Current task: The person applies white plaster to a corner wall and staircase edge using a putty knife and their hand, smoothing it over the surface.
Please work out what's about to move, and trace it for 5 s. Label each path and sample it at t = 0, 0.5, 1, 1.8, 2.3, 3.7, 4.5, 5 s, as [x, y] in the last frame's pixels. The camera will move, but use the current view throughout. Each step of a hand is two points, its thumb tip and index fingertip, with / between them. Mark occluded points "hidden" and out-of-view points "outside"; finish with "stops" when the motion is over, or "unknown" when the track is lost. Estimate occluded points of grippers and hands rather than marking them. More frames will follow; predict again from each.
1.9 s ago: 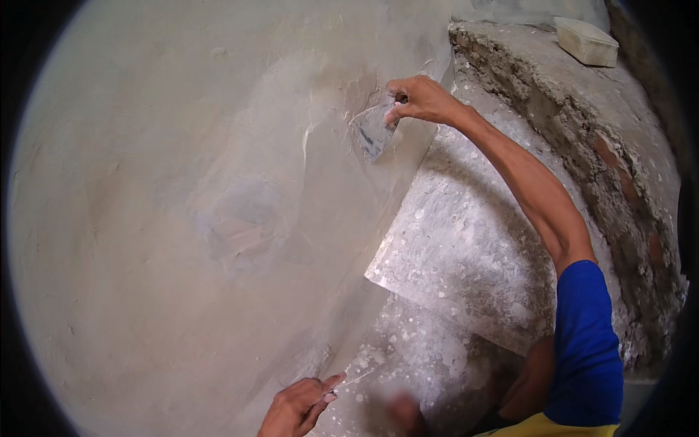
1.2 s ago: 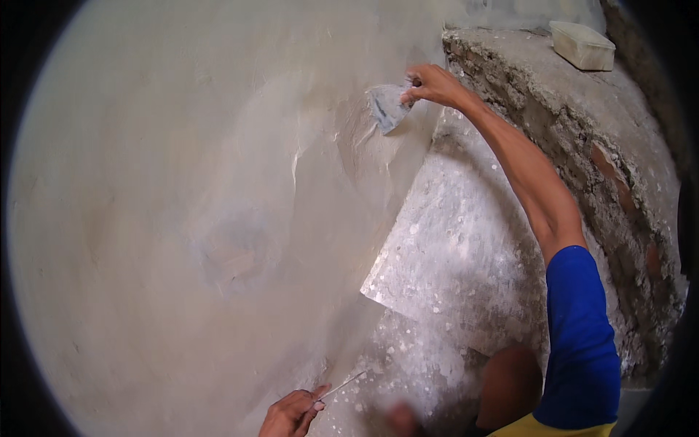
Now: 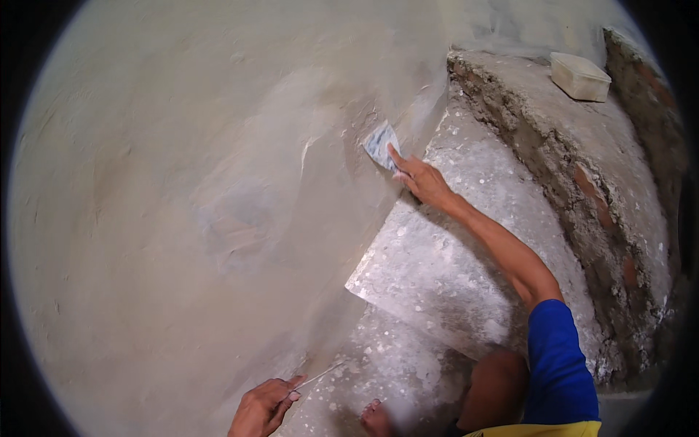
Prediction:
wide putty knife with black handle: [386, 152] [372, 127] [395, 151] [395, 137] [389, 108] [332, 174] [357, 187] [363, 175]
narrow putty knife with pink-stained blade: [307, 382] [311, 383] [312, 384] [311, 389] [313, 392] [329, 384] [323, 384] [322, 383]
left hand: [294, 398]/[298, 393] [296, 399]/[303, 389] [300, 398]/[310, 382] [304, 401]/[310, 384] [300, 404]/[307, 385] [318, 393]/[327, 372] [314, 395]/[321, 375] [313, 396]/[320, 375]
right hand: [397, 177]/[389, 145] [389, 153]/[377, 120] [395, 150]/[386, 147] [393, 134]/[384, 145] [389, 99]/[390, 111] [335, 200]/[341, 160] [386, 216]/[369, 176] [383, 204]/[376, 168]

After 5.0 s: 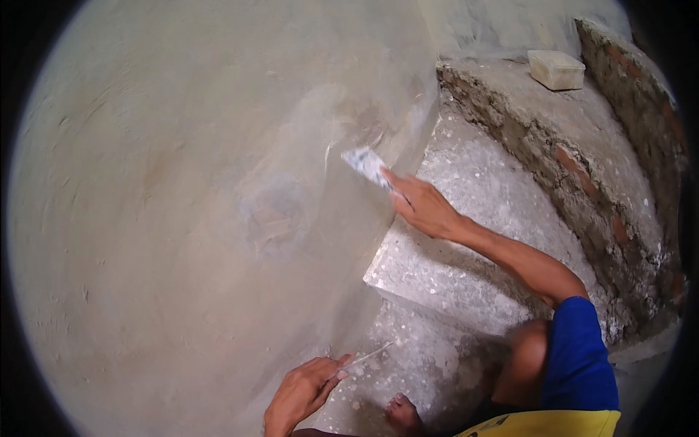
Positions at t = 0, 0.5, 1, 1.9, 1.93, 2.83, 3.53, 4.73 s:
wide putty knife with black handle: [376, 173] [370, 172] [368, 197] [424, 93] [417, 86] [406, 59] [403, 89] [407, 208]
narrow putty knife with pink-stained blade: [353, 364] [354, 360] [374, 349] [376, 336] [374, 334] [363, 332] [359, 330] [363, 272]
left hand: [346, 377]/[351, 356] [345, 374]/[351, 355] [364, 361]/[368, 344] [364, 347]/[364, 343] [362, 346]/[362, 343] [352, 345]/[357, 335] [345, 345]/[351, 337] [359, 272]/[374, 280]
right hand: [395, 196]/[386, 166] [385, 199]/[381, 171] [388, 226]/[384, 194] [423, 106]/[414, 104] [418, 99]/[412, 94] [419, 71]/[413, 60] [403, 104]/[406, 91] [445, 207]/[416, 197]

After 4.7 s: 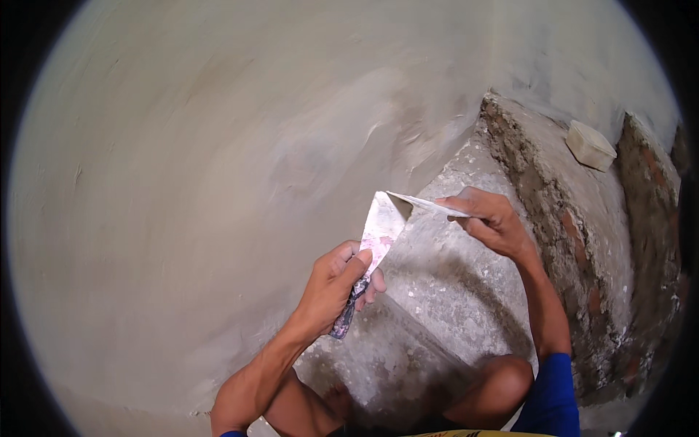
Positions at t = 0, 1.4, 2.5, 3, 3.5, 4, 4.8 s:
wide putty knife with black handle: [434, 206] [463, 94] [460, 80] [465, 89] [458, 93] [466, 85] [480, 94]
narrow putty knife with pink-stained blade: [375, 249] [366, 272] [370, 276] [369, 278] [362, 280] [357, 283] [365, 287]
left hand: [372, 248]/[380, 261] [347, 293]/[364, 268] [350, 293]/[362, 280] [348, 295]/[362, 279] [341, 296]/[349, 286] [333, 303]/[342, 293] [334, 304]/[347, 294]
right hand: [466, 219]/[446, 200] [457, 102]/[463, 90] [459, 97]/[462, 87] [476, 106]/[468, 85] [470, 111]/[464, 95] [469, 91]/[461, 93] [474, 89]/[470, 98]

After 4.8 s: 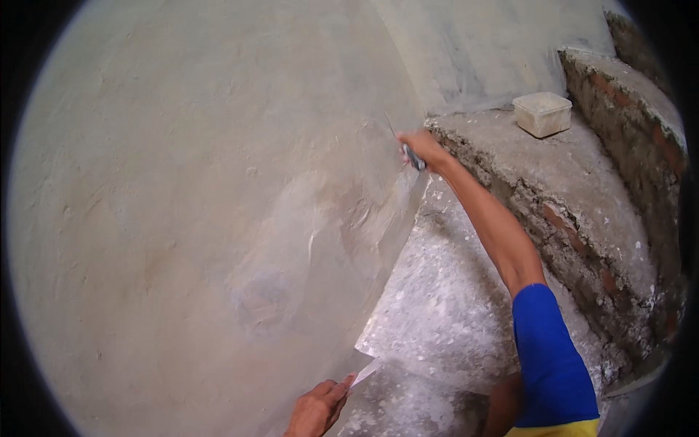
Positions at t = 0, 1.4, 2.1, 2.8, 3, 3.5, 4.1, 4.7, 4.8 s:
wide putty knife with black handle: [401, 143] [372, 162] [444, 223] [471, 83] [441, 27] [398, 130] [368, 167] [365, 150] [359, 157]
narrow putty knife with pink-stained blade: [362, 376] [343, 384] [377, 340] [319, 31] [303, 38] [314, 230] [301, 248] [311, 238] [307, 237]
left hand: [339, 399]/[347, 387] [329, 405]/[334, 395] [370, 347]/[380, 355] [292, 25]/[315, 42] [285, 37]/[313, 38] [306, 221]/[329, 258] [288, 241]/[302, 275] [301, 232]/[308, 263] [299, 231]/[306, 260]
right hand: [392, 142]/[395, 152] [374, 159]/[378, 169] [451, 240]/[447, 254] [492, 86]/[476, 79] [460, 6]/[473, 34] [395, 128]/[393, 144] [364, 161]/[376, 167] [364, 146]/[363, 165] [362, 148]/[362, 170]

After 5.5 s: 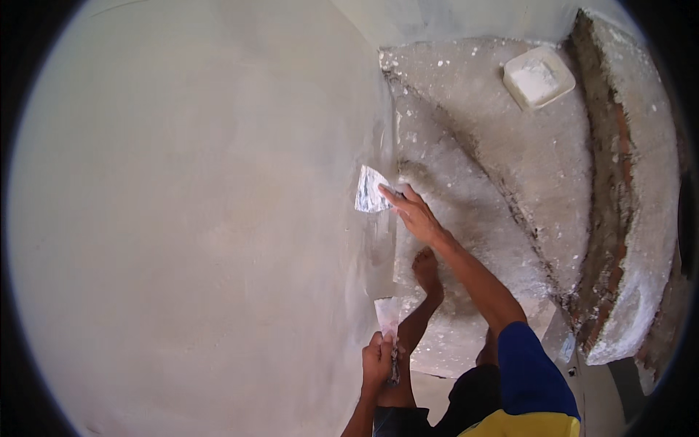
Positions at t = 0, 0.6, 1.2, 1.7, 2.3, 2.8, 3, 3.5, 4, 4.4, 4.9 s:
wide putty knife with black handle: [378, 192] [387, 189] [388, 188] [412, 221] [402, 132] [397, 145] [394, 149] [399, 135] [400, 142] [397, 140] [394, 143]
narrow putty knife with pink-stained blade: [389, 327] [383, 329] [383, 325] [388, 322] [389, 329] [383, 324] [383, 324] [381, 324] [384, 319] [381, 313] [386, 313]
left hand: [388, 334]/[394, 342] [382, 338]/[387, 348] [382, 336]/[384, 345] [388, 333]/[391, 342] [391, 340]/[388, 351] [383, 336]/[383, 346] [384, 336]/[384, 344] [381, 336]/[382, 345] [382, 330]/[379, 340] [382, 325]/[379, 334] [385, 325]/[385, 334]
right hand: [398, 208]/[381, 186] [403, 210]/[392, 182] [407, 203]/[391, 181] [424, 232]/[416, 217] [409, 145]/[407, 139] [406, 156]/[403, 147] [406, 164]/[402, 156] [408, 146]/[409, 142] [406, 132]/[406, 139] [404, 133]/[404, 138] [409, 141]/[412, 145]

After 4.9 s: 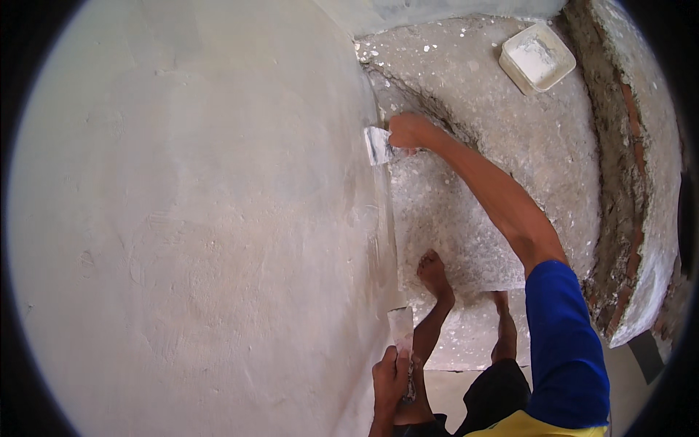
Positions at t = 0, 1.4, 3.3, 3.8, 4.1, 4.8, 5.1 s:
wide putty knife with black handle: [383, 144] [416, 195] hidden hidden hidden hidden outside
narrow putty knife with pink-stained blade: [403, 338] [416, 333] hidden hidden outside outside outside
right hand: [401, 141]/[403, 144] [434, 200]/[436, 200] unknown

